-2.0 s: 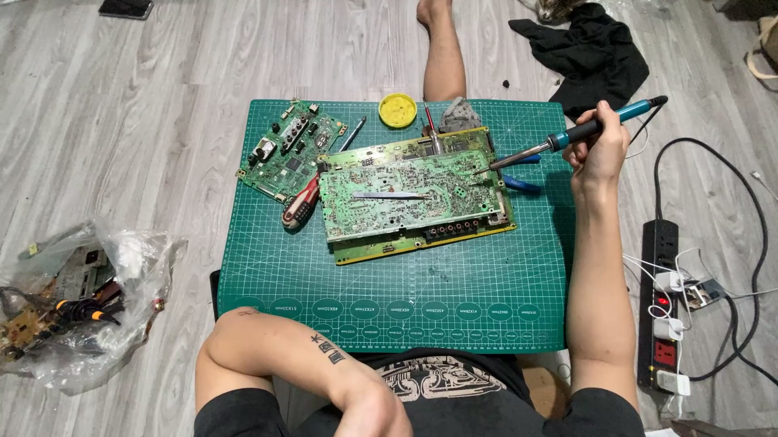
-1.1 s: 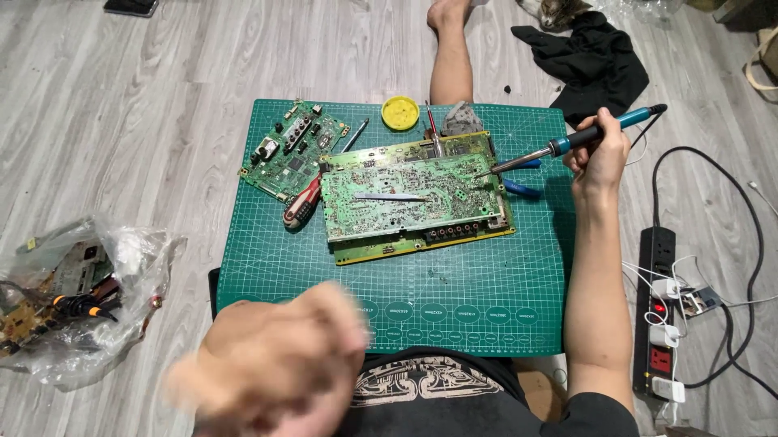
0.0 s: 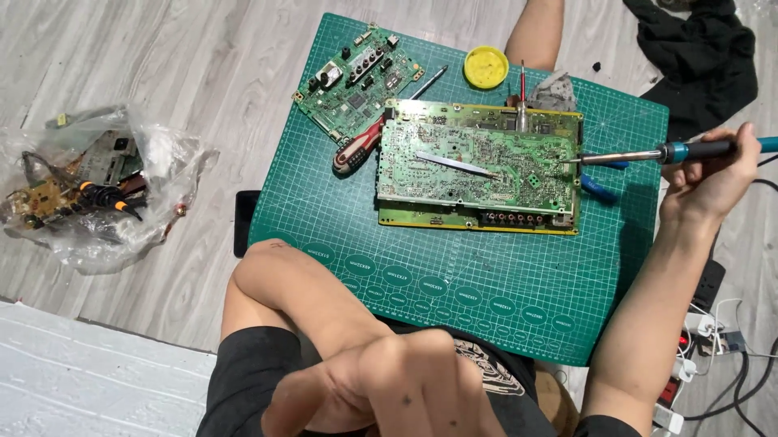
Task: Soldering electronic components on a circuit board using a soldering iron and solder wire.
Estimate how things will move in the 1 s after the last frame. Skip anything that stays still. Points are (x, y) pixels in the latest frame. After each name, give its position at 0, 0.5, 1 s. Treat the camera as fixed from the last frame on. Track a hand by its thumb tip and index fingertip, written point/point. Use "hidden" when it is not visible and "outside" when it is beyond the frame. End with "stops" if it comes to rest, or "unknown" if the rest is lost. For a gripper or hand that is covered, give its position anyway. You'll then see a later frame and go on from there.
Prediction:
left hand: (357, 385)/outside (333, 388)/outside (302, 400)/outside

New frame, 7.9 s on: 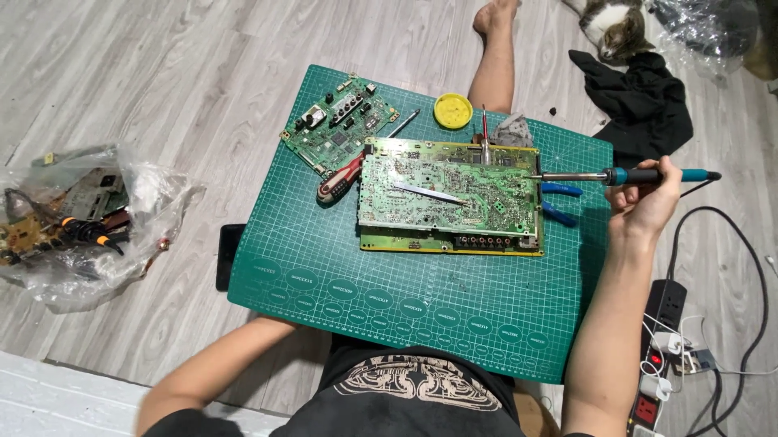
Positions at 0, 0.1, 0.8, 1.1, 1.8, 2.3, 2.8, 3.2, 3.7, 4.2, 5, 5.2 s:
teal and black soldering iron: (625, 176) (625, 176) (616, 177) (608, 177) (610, 179) (603, 179) (598, 180) stops
right hand: (671, 163)/(648, 169) (672, 162)/(650, 168) (662, 162)/(638, 169) (654, 158)/(630, 167) (659, 157)/(634, 167) (645, 154)/(620, 165) (641, 153)/(618, 163) (631, 149)/(604, 164) stops

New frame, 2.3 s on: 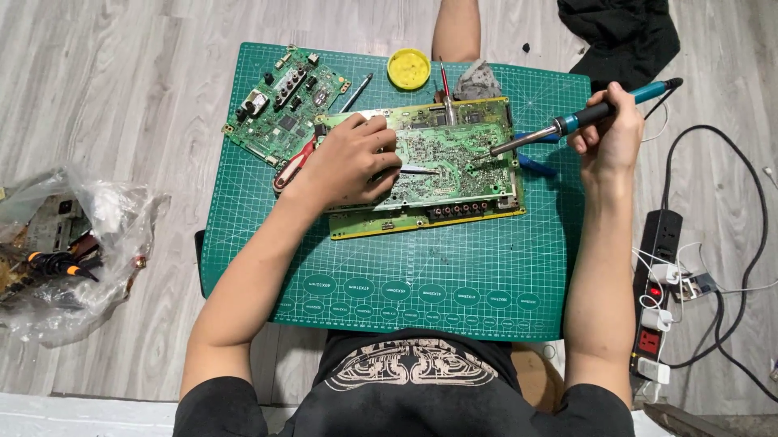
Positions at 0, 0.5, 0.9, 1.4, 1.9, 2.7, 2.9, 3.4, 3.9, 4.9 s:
right hand: (620, 85)/(594, 102) (615, 84)/(591, 100) (604, 82)/(578, 103) (608, 84)/(580, 105) (609, 83)/(582, 105) (607, 85)/(579, 107) (608, 86)/(581, 108) (612, 93)/(594, 106) (602, 95)/(583, 114) (603, 96)/(583, 113)

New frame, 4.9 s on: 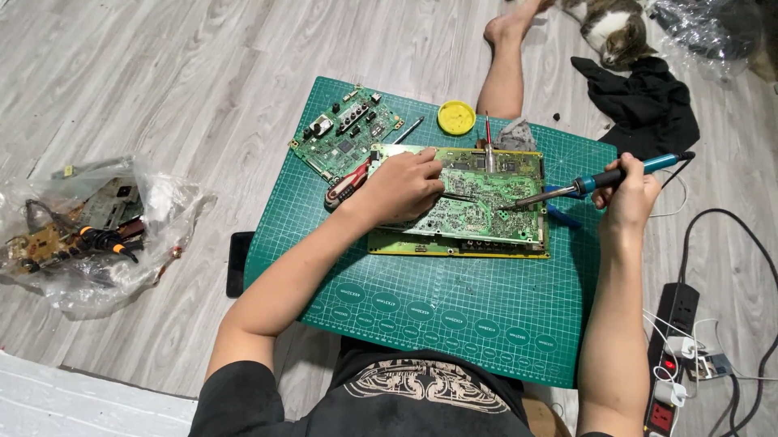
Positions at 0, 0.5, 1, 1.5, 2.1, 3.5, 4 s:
left hand: (434, 193)/(429, 189) (435, 192)/(430, 189) (433, 194)/(431, 190) (437, 191)/(437, 191) (440, 189)/(439, 191) (440, 188)/(438, 188) (439, 190)/(447, 184)

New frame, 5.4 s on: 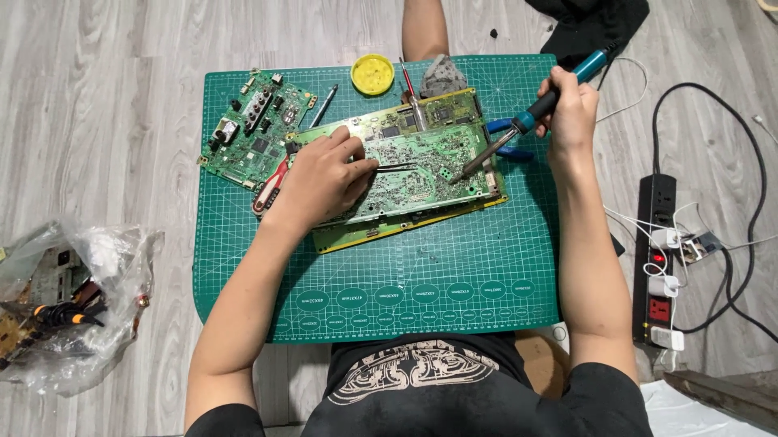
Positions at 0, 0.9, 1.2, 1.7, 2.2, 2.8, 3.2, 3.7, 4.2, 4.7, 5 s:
left hand: (367, 171)/(374, 162) (370, 169)/(374, 161) (370, 169)/(375, 162) (370, 169)/(375, 160) (372, 169)/(375, 160) (369, 170)/(375, 160) (370, 170)/(375, 161) (370, 169)/(375, 160) (369, 170)/(375, 161) (371, 163)/(371, 156) (362, 161)/(358, 158)

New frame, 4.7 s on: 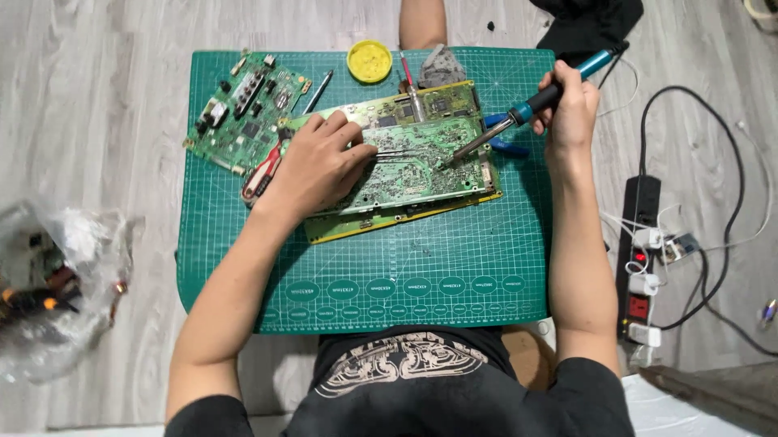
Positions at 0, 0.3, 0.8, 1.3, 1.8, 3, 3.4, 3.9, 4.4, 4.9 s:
teal and black soldering iron: (532, 107) (527, 103) (529, 88) (539, 101) (518, 107) (540, 94) (540, 96) (513, 79) (503, 82) (498, 84)
metal tweezers: (378, 154) (367, 158) (355, 137) (346, 105) (341, 116) (352, 112) (343, 110) (352, 113) stops
left hand: (368, 154)/(369, 147) (359, 152)/(355, 149) (342, 134)/(348, 133) (334, 107)/(338, 105) (335, 120)/(335, 116) (344, 109)/(343, 114) (338, 105)/(337, 110) (343, 107)/(344, 114) stops
right hand: (566, 63)/(543, 87) (562, 60)/(540, 84) (568, 60)/(540, 75) (559, 73)/(543, 91) (528, 82)/(527, 98) (554, 66)/(547, 85) (556, 58)/(544, 83) (550, 60)/(522, 72) (529, 72)/(513, 84) (523, 80)/(509, 92)

